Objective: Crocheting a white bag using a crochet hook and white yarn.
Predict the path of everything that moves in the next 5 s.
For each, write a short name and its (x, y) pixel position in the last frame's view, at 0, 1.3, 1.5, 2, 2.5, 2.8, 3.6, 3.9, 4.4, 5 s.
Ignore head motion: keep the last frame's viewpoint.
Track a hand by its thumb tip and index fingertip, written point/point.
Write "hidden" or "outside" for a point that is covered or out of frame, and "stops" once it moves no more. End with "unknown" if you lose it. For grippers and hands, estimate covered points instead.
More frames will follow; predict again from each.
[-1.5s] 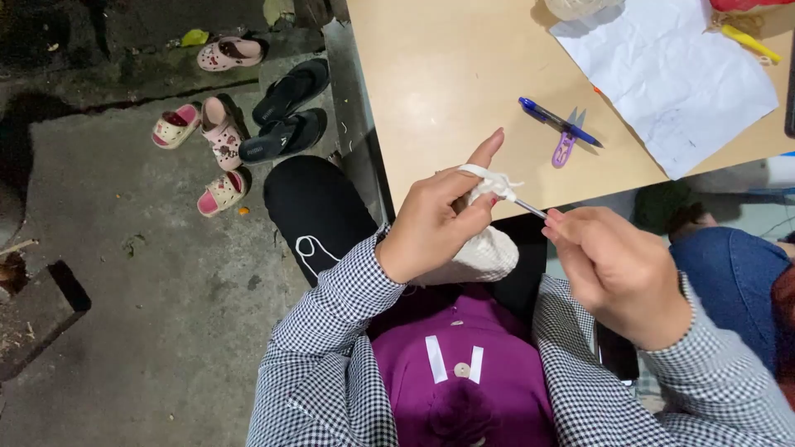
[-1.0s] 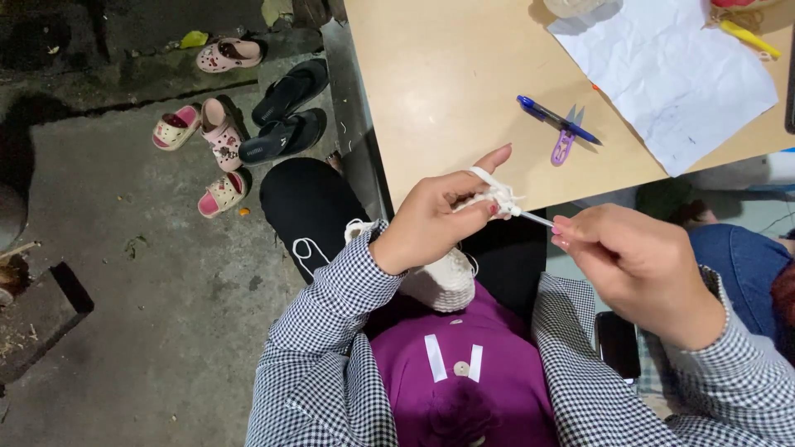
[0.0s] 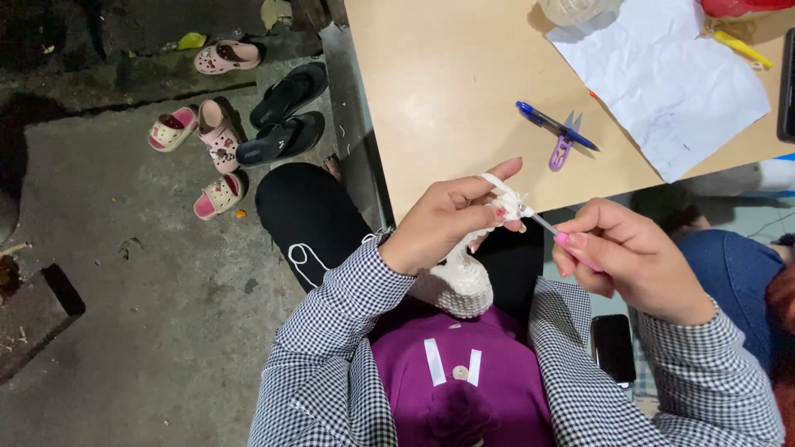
white crocheted bag with trailing yarn: (457, 276) (466, 279) (464, 276) (470, 281) (489, 272) (492, 277) (519, 249) (478, 287) (473, 287) (459, 281)
left hand: (500, 216)/(522, 217) (513, 222)/(520, 238) (511, 222)/(521, 231) (504, 231)/(524, 231) (521, 241)/(544, 231) (523, 241)/(539, 243) (527, 219)/(532, 173) (523, 216)/(532, 164) (522, 226)/(519, 225) (505, 226)/(504, 225)
right hand: (571, 240)/(564, 248) (562, 259)/(530, 228) (560, 255)/(527, 224) (552, 242)/(533, 215) (553, 253)/(544, 228) (563, 256)/(541, 225) (556, 224)/(555, 196) (557, 234)/(567, 215) (568, 251)/(568, 233) (589, 252)/(573, 243)

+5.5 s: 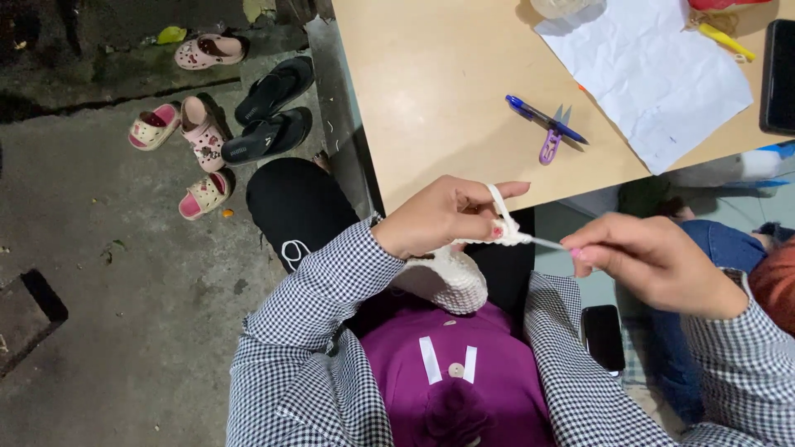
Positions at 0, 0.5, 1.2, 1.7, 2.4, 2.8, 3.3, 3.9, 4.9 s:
white crocheted bag with trailing yarn: (450, 276) (501, 245) (500, 253) (450, 264) (450, 272) (435, 286) (414, 209) (426, 180) (459, 134)
crochet hook with pink handle: (571, 251) (547, 206) (528, 233) (508, 223) (522, 250) (558, 258) (563, 161) (576, 158) hidden
left hand: (501, 232)/(504, 234) (504, 214)/(497, 207) (496, 248)/(531, 174) (483, 246)/(495, 151) (474, 259)/(477, 240) (483, 264)/(489, 257) (432, 112)/(503, 49) (485, 125)/(553, 72) (520, 166)/(567, 146)
right hand: (585, 260)/(564, 247) (552, 216)/(534, 186) (539, 252)/(519, 225) (512, 231)/(506, 208) (528, 260)/(502, 241) (580, 270)/(512, 252) (591, 154)/(502, 147) (598, 175)/(538, 142) (611, 208)/(556, 181)

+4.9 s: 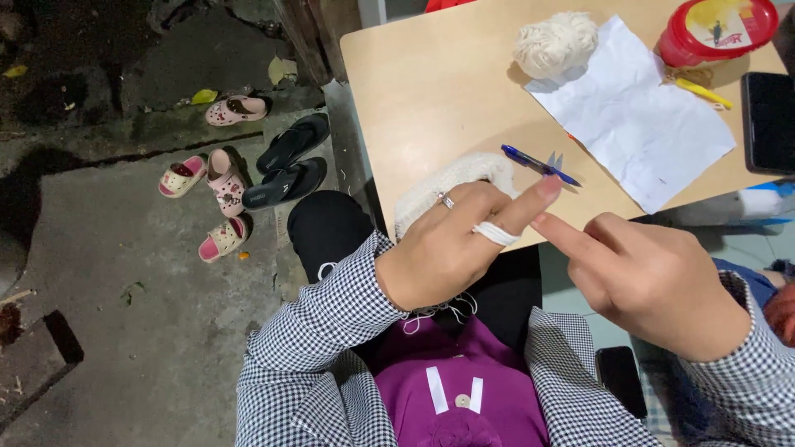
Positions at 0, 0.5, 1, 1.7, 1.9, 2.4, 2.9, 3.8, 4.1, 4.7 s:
white crocheted bag with trailing yarn: (455, 181) (466, 185) (465, 186) (465, 189) (454, 197) (457, 205) (444, 211) (445, 212) (445, 211) (467, 207)
crochet hook with pink handle: hidden hidden hidden (572, 234) (564, 231) (552, 235) (522, 229) (529, 229) (530, 227) (535, 239)
left hand: (510, 208)/(546, 191) (536, 217)/(577, 203) (531, 216)/(585, 222) (524, 220)/(536, 171) (524, 222)/(519, 145) (526, 222)/(505, 122) (501, 221)/(456, 133) (514, 218)/(462, 111) (497, 217)/(472, 123) (468, 225)/(477, 200)
right hand: (598, 244)/(545, 221) (613, 274)/(566, 231) (604, 278)/(571, 238) (582, 254)/(557, 224) (572, 243)/(554, 219) (553, 250)/(543, 226) (524, 247)/(520, 223) (527, 233)/(544, 218) (532, 234)/(535, 223) (534, 247)/(526, 213)

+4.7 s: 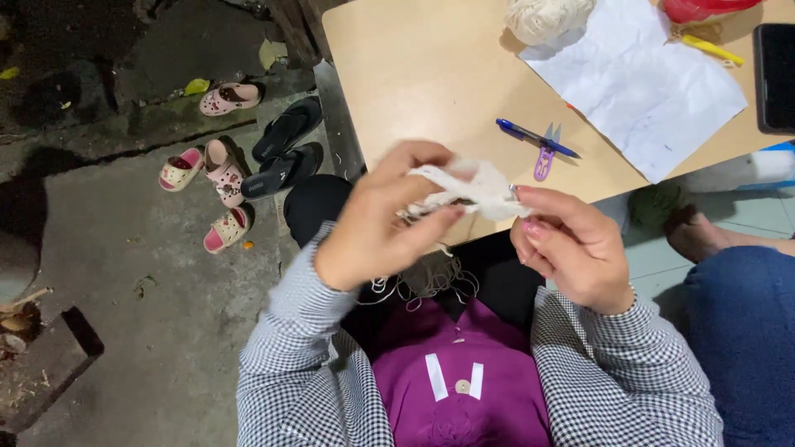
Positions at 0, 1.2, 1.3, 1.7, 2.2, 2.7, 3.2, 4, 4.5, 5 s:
white crocheted bag with trailing yarn: (457, 191) (420, 185) (420, 183) (418, 195) (414, 201) (416, 191) (420, 196) (427, 209) (439, 222) (443, 228)
crochet hook with pink handle: (532, 221) (525, 211) (529, 214) (522, 216) (522, 214) (575, 220) (578, 224) (561, 226) (560, 230) (562, 252)
left hand: (459, 210)/(468, 184) (515, 227)/(510, 165) (519, 223)/(514, 164) (500, 209)/(506, 155) (494, 207)/(497, 157) (507, 202)/(509, 191) (509, 200)/(510, 202) (511, 209)/(523, 198) (505, 218)/(523, 194) (504, 232)/(533, 211)
right hand: (531, 229)/(521, 194) (525, 219)/(547, 178) (529, 219)/(554, 188) (522, 224)/(535, 205) (542, 221)/(522, 209) (575, 219)/(555, 223) (575, 220)/(554, 223) (576, 243)/(556, 214) (577, 252)/(562, 228) (578, 269)/(553, 237)

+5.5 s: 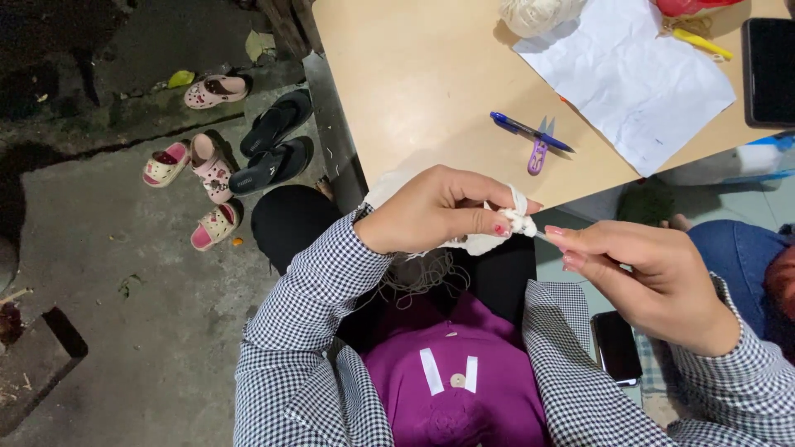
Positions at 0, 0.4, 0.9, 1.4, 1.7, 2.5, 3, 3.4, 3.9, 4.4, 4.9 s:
white crocheted bag with trailing yarn: (445, 223) (453, 222) (459, 226) (456, 232) (457, 232) (437, 213) (425, 208) (426, 202) (423, 202) (446, 210) (474, 242)
crochet hook with pink handle: (562, 248) (566, 238) (567, 243) (551, 230) (541, 226) (531, 217) (525, 210) (531, 223) (529, 217) (539, 210) (553, 214)
left hand: (506, 228)/(533, 208) (517, 218)/(540, 195) (528, 228)/(532, 216) (518, 214)/(534, 190) (514, 201)/(524, 183) (511, 203)/(518, 203) (504, 207)/(505, 204) (512, 211)/(507, 220) (510, 210)/(525, 210) (505, 201)/(511, 156) (509, 207)/(536, 170)
right hand: (573, 264)/(555, 233) (574, 254)/(559, 225) (574, 258)/(561, 226) (558, 237)/(551, 180) (544, 228)/(531, 182) (550, 215)/(519, 206) (545, 219)/(518, 199) (541, 225)/(521, 197) (532, 226)/(523, 193) (543, 214)/(548, 167) (555, 220)/(534, 185)

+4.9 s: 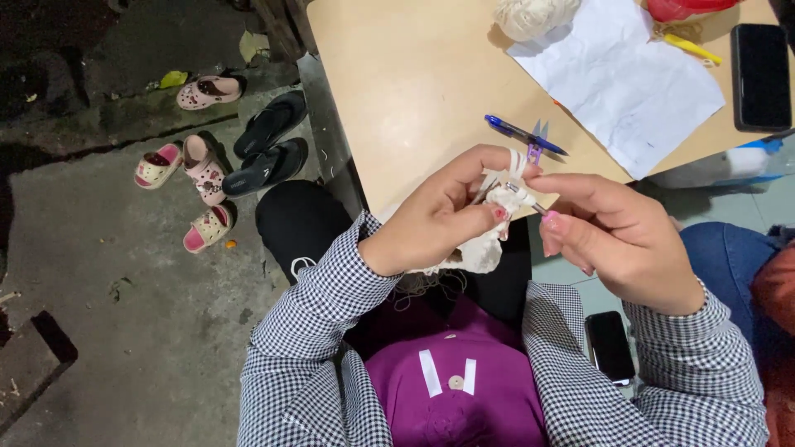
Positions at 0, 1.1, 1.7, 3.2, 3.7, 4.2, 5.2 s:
white crocheted bag with trailing yarn: (470, 243) (449, 262) (420, 263) (422, 242) (425, 234) (462, 242) (515, 279)
crochet hook with pink handle: (548, 216) (543, 226) (528, 233) (547, 204) (564, 188) (574, 240) (560, 246)
left hand: (504, 209)/(530, 172) (502, 244)/(522, 177) (485, 250)/(512, 186) (514, 230)/(524, 218) (520, 213)/(506, 213) (510, 224)/(533, 207) (452, 194)/(480, 180)
right hand: (550, 222)/(529, 186) (557, 238)/(546, 221) (556, 232)/(530, 225) (551, 211)/(539, 206) (561, 186)/(554, 191) (516, 237)/(519, 221) (533, 256)/(529, 215)

